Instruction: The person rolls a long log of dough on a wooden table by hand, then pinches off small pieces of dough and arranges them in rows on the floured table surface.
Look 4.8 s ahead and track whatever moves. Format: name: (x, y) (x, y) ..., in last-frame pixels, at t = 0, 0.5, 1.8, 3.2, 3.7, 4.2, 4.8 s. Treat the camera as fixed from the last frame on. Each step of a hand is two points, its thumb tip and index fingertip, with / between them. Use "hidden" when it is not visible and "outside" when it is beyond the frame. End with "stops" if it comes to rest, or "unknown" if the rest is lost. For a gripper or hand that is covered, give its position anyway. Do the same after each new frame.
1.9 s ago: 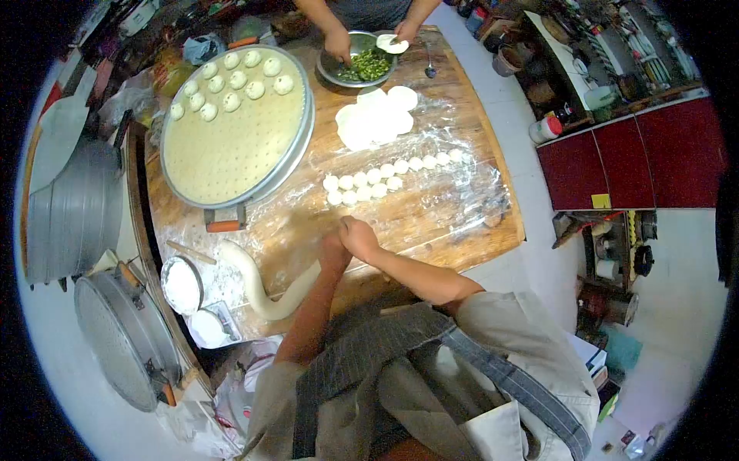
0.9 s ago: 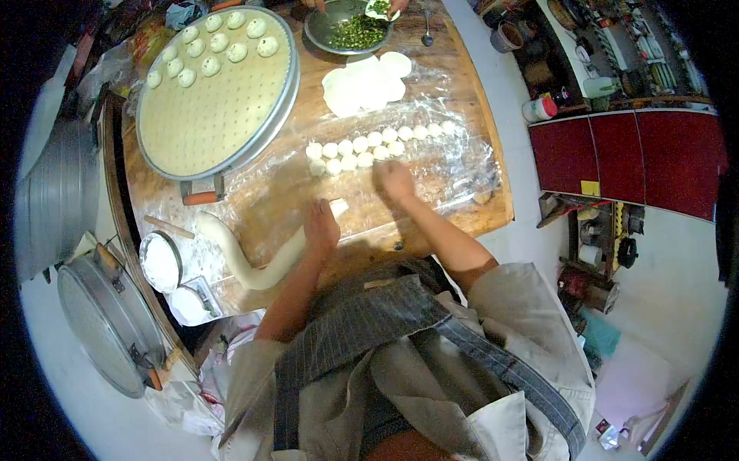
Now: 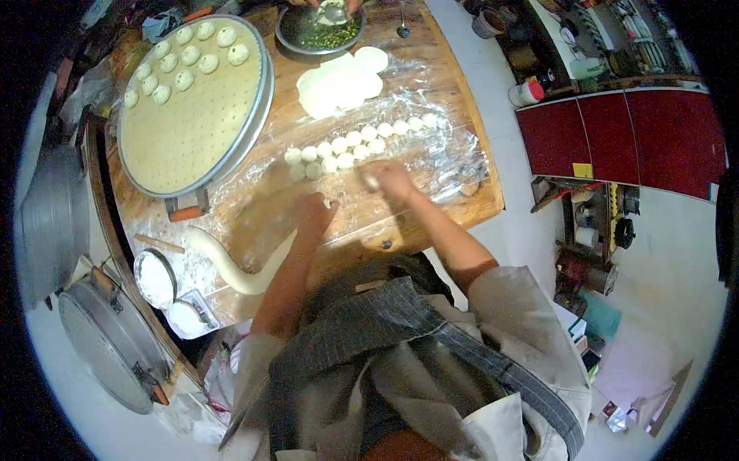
small dough piece: (369, 180) (392, 141) stops
small dough piece: hidden hidden hidden (417, 161) (423, 136) stops
left hand: (335, 203)/(321, 202) (331, 220)/(319, 202) (337, 220)/(322, 206) (338, 213)/(328, 204) (331, 226)/(317, 209) (318, 229)/(310, 214) (339, 220)/(332, 210)
right hand: (364, 172)/(366, 175) (386, 139)/(400, 144) (411, 138)/(415, 140) (418, 154)/(420, 155) (421, 134)/(429, 142) (308, 202)/(320, 207) (332, 211)/(335, 214)

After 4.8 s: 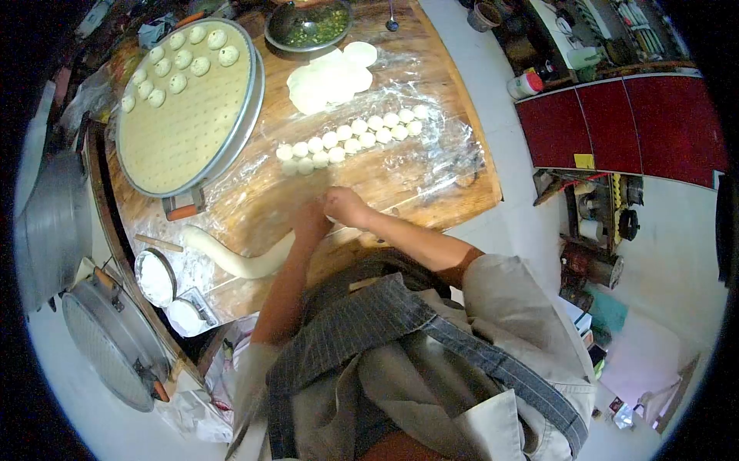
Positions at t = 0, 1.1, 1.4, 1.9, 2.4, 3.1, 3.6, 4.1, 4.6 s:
small dough piece: hidden (415, 142) (429, 123) stops
left hand: (332, 214)/(325, 204) (175, 322)/(172, 319) (169, 289)/(165, 286) (166, 296)/(169, 293) (316, 212)/(300, 196) (377, 205)/(372, 187) (323, 231)/(319, 214) (324, 227)/(321, 219) (337, 229)/(324, 215)
right hand: (324, 205)/(326, 208) (381, 168)/(383, 171) (366, 184)/(370, 185) (379, 201)/(382, 200) (410, 214)/(409, 218) (423, 208)/(423, 209) (330, 211)/(332, 209) (318, 208)/(325, 214) (336, 182)/(347, 171)

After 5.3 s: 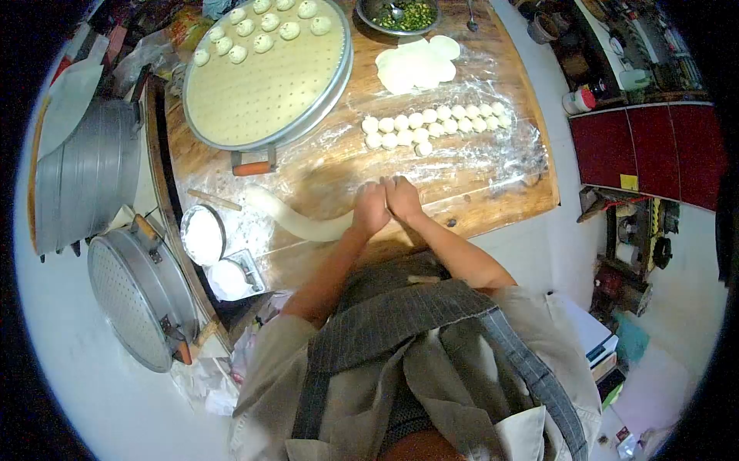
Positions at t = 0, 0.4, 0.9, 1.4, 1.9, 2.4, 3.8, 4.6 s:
long dough log: (318, 230) (323, 225) (324, 224) (321, 224) (327, 220) (323, 218) (318, 215) (317, 215)
small dough piece: hidden hidden hidden hidden (421, 183) (452, 137) stops
left hand: (390, 202)/(385, 191) (409, 192)/(398, 192) (407, 202)/(399, 187) (389, 204)/(382, 185) (410, 189)/(398, 187) (402, 201)/(397, 186) (395, 203)/(388, 180) (387, 195)/(382, 186)
right hand: (384, 178)/(393, 186) (405, 181)/(408, 186) (430, 139)/(443, 141) (385, 178)/(393, 185) (420, 173)/(420, 172) (448, 134)/(460, 138) (401, 159)/(414, 154) (384, 180)/(390, 183)

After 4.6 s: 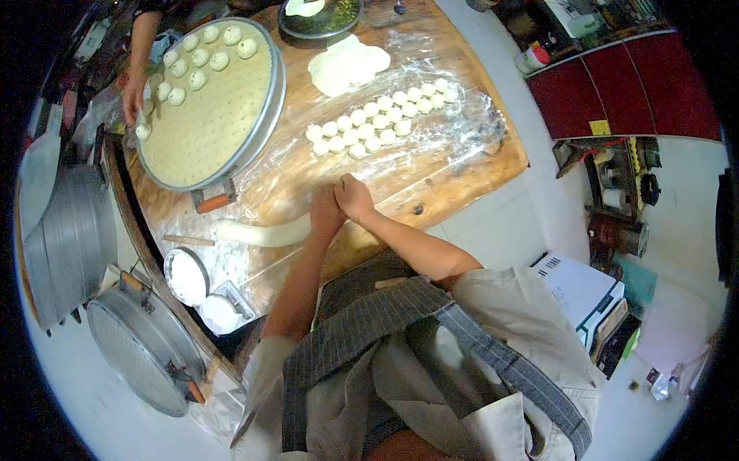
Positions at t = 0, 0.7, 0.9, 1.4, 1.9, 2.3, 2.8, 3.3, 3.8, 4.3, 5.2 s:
long dough log: (283, 234) (294, 222) (290, 225) (285, 227) (295, 221) (296, 220) (286, 224) (294, 218) (296, 215) (293, 218) (306, 210)
small dough piece: hidden hidden hidden hidden (417, 148) (431, 116) stops
left hand: (345, 198)/(339, 190) (369, 200)/(353, 183) (363, 199)/(354, 188) (353, 200)/(343, 187) (366, 187)/(352, 179) (365, 199)/(348, 183) (343, 202)/(335, 185) (358, 188)/(350, 184) (367, 201)/(352, 184) (342, 197)/(339, 183) (374, 196)/(358, 174)
right hand: (337, 184)/(345, 186) (408, 118)/(420, 116) (413, 119)/(426, 118) (332, 178)/(338, 182) (411, 146)/(412, 144) (421, 112)/(433, 112) (337, 182)/(346, 187) (355, 181)/(354, 181) (435, 107)/(447, 110) (347, 178)/(357, 184) (447, 135)/(451, 134)

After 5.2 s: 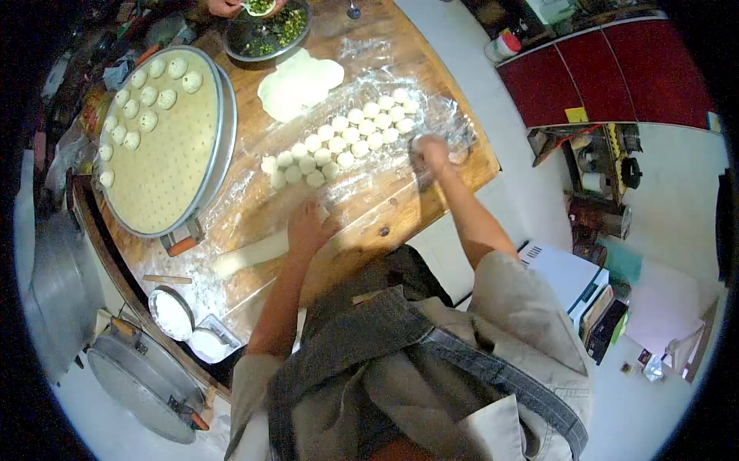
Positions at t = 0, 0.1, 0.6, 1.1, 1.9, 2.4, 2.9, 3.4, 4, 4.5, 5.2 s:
small dough piece: (410, 107) (410, 107) (410, 107) (410, 107) (410, 107) (410, 107) (410, 107) (410, 107) (410, 107) (410, 107) (417, 127)
small dough piece: (418, 144) (423, 130) (417, 119) (417, 119) (417, 119) (417, 119) (417, 119) (417, 119) (417, 119) (417, 119) (415, 143)
small dough piece: (269, 165) (269, 165) (269, 165) (269, 165) (269, 165) (269, 165) (269, 165) (269, 165) (270, 169) (321, 202) (326, 191)
small dough piece: (278, 180) (278, 180) (278, 180) (278, 180) (278, 180) (278, 180) (278, 180) (278, 180) (278, 178) (309, 208) (312, 199)
left hand: (336, 225)/(318, 203) (332, 223)/(314, 200) (317, 226)/(303, 208) (319, 229)/(312, 215) (306, 248)/(294, 226) (309, 235)/(307, 222) (324, 230)/(314, 225) (325, 235)/(307, 212) (278, 185)/(272, 161) (325, 210)/(299, 201) (304, 219)/(280, 209)
right hand: (411, 147)/(416, 144) (419, 120)/(423, 123) (365, 164)/(373, 166) (307, 210)/(314, 213) (290, 202)/(302, 192) (308, 213)/(322, 218) (311, 212)/(316, 213) (336, 195)/(345, 180) (345, 198)/(356, 174) (342, 203)/(350, 188) (402, 130)/(406, 123)

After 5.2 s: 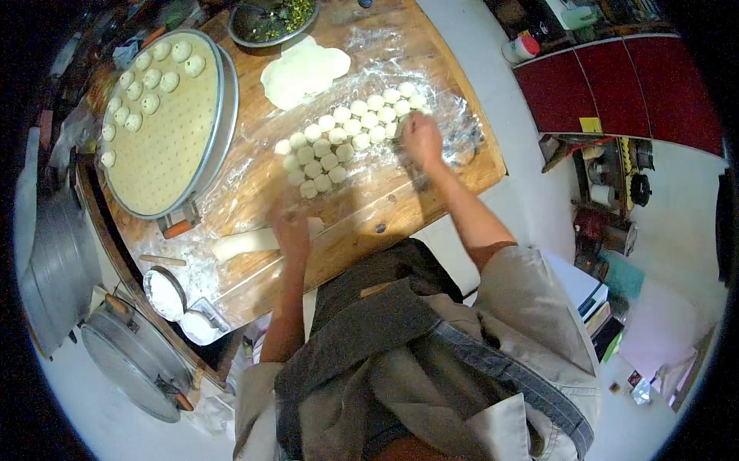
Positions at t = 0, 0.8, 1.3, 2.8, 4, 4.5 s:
long dough log: (268, 239) (267, 240) (267, 238) (215, 291) (213, 274) (219, 263)
small dough piece: (422, 122) (428, 143) (377, 158) hidden hidden hidden
small dough piece: (419, 139) (416, 162) (364, 162) hidden hidden hidden
left hand: (299, 210)/(275, 198) (313, 231)/(298, 213) (253, 255)/(244, 235) (228, 312)/(211, 308) (222, 298)/(221, 292) (265, 264)/(263, 251)
right hand: (405, 126)/(410, 118) (416, 154)/(432, 134) (360, 168)/(376, 144) (163, 308)/(156, 297) (333, 154)/(335, 145) (307, 135)/(307, 130)

